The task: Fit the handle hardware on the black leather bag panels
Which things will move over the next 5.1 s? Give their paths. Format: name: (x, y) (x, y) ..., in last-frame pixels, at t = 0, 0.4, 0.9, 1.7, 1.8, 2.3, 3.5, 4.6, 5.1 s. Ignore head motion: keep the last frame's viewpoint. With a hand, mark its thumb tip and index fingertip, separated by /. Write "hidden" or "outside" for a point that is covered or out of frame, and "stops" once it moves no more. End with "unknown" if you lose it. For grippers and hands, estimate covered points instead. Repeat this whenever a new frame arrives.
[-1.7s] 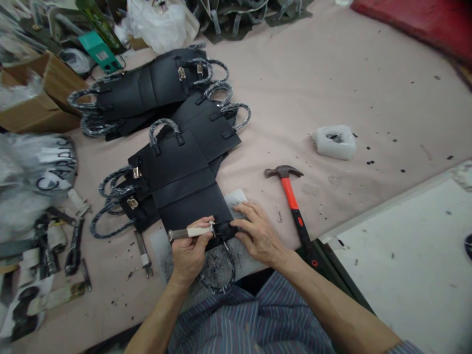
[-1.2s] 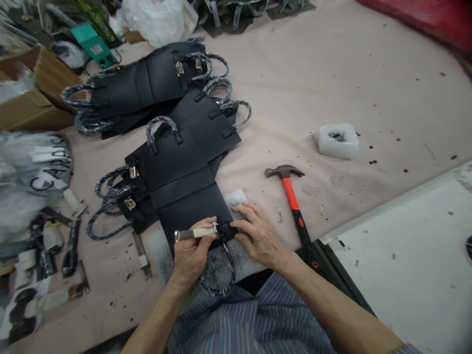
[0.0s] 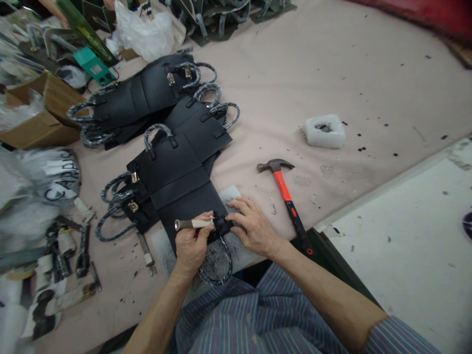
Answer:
red-handled claw hammer: (288, 202) (288, 202) (288, 202) (286, 214) (287, 218) (274, 248) (284, 240) (281, 206) (281, 206)
wide two-prong metal punch: (195, 224) (204, 227) (207, 224) (208, 222) (212, 220) (214, 221) (213, 220) (119, 226) (120, 269)
left hand: (211, 224)/(212, 221) (215, 226)/(215, 223) (217, 226)/(217, 222) (218, 226)/(219, 221) (218, 226)/(220, 222) (218, 225)/(220, 223) (217, 225)/(220, 226) (137, 224)/(144, 224) (165, 257)/(169, 251)
right hand: (234, 227)/(226, 220) (235, 227)/(226, 220) (256, 219)/(251, 206) (275, 209)/(278, 217) (277, 206)/(278, 219) (274, 261)/(289, 262) (282, 257)/(296, 259) (227, 234)/(218, 216) (218, 231)/(215, 230)

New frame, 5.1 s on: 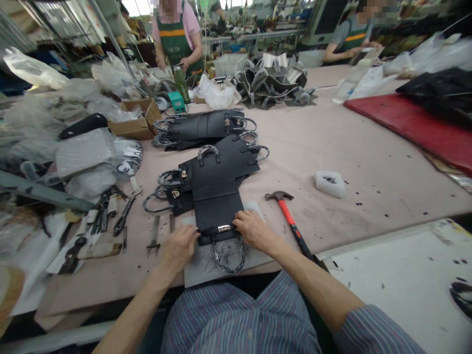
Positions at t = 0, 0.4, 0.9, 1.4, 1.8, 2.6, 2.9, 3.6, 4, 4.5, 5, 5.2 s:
narrow metal punch with white tape: (173, 225) (173, 225) (173, 225) (173, 225) (173, 225) (171, 238) (180, 225) (201, 224) (205, 227) (206, 227) (213, 222) (215, 222)
left hand: (195, 234)/(197, 231) (209, 235)/(213, 237) (203, 240)/(210, 240) (198, 240)/(211, 241) (193, 242)/(204, 234) (179, 240)/(169, 244) (193, 229)/(189, 228) (212, 225)/(211, 223) (214, 228)/(215, 226) (215, 228)/(215, 226) (218, 226)/(220, 224) (219, 226)/(221, 223)
right hand: (239, 228)/(236, 227) (235, 227)/(234, 228) (234, 229)/(233, 229) (240, 234)/(241, 236) (249, 229)/(237, 219) (246, 231)/(240, 220) stops

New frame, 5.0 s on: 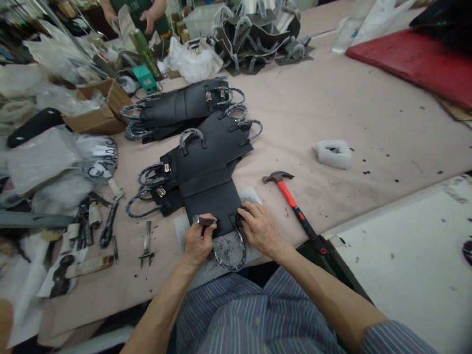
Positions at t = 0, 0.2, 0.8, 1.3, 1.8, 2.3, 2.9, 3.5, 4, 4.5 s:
red-handled claw hammer: (295, 207) (295, 207) (295, 213) (256, 227) (273, 223) (295, 211) stops
narrow metal punch with white tape: (205, 221) (207, 220) (208, 219) (209, 218) (213, 218) (211, 219) (216, 231) (191, 220) (203, 224) (208, 223)
right hand: (245, 222)/(237, 211) (245, 222)/(237, 212) (287, 212)/(290, 211) (256, 225)/(265, 234) (263, 231)/(278, 238) (283, 206)/(282, 201) (243, 219)/(236, 208) stops

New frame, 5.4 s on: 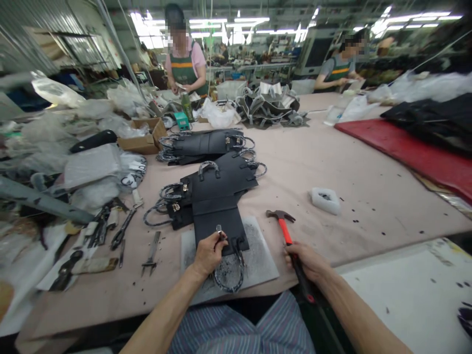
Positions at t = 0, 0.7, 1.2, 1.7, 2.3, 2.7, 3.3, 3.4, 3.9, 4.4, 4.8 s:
red-handled claw hammer: (293, 244) (321, 200) (296, 243) stops
narrow metal punch with white tape: (221, 233) (223, 232) (223, 236) (221, 237) (175, 233) (172, 244) stops
thin dark metal punch: (122, 254) (122, 254) (122, 254) (122, 254) (122, 254) (122, 254) (131, 246) (134, 241) (208, 232) (214, 234) (213, 235)
left hand: (223, 241)/(226, 239) (224, 241)/(227, 241) (224, 242)/(227, 241) (225, 243)/(229, 242) (182, 238)/(180, 246) (149, 246)/(147, 249) (131, 248)/(125, 247) (132, 248)/(127, 248) (215, 234)/(209, 230) (218, 233)/(214, 233) (216, 233)/(215, 233)

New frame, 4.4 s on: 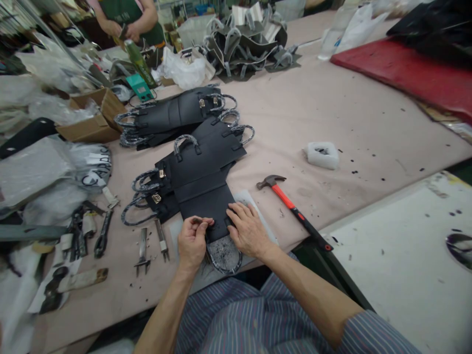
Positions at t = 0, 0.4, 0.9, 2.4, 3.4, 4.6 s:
red-handled claw hammer: (294, 208) (294, 208) (294, 208) (277, 208) (256, 226) (286, 212)
thin dark metal punch: (202, 222) (202, 223) (205, 222) (212, 223) (212, 223) (148, 224)
left hand: (205, 221)/(203, 221) (204, 221)/(203, 220) (207, 220)/(206, 220) (213, 224)/(216, 222) (213, 225)/(217, 226) (153, 225)/(156, 225)
right hand: (230, 227)/(225, 212) (230, 227)/(225, 211) (231, 227)/(225, 212) (268, 208)/(270, 219) (252, 231)/(258, 236) (228, 236)/(225, 219)

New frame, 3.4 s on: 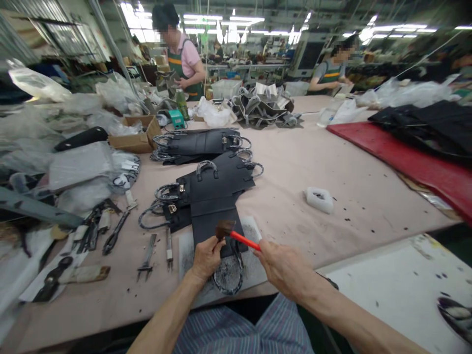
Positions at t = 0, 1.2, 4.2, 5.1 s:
red-handled claw hammer: (262, 249) (287, 246) stops
thin dark metal punch: (221, 241) (164, 229) (114, 261) (114, 261)
black leather bag panel with handles: (229, 171) (229, 171) (229, 171) (208, 186)
left hand: (221, 243)/(225, 245) (171, 230)/(171, 231) unknown
right hand: (260, 251)/(263, 257) (233, 255)/(232, 239) (229, 257)/(225, 248) (234, 255)/(228, 246)

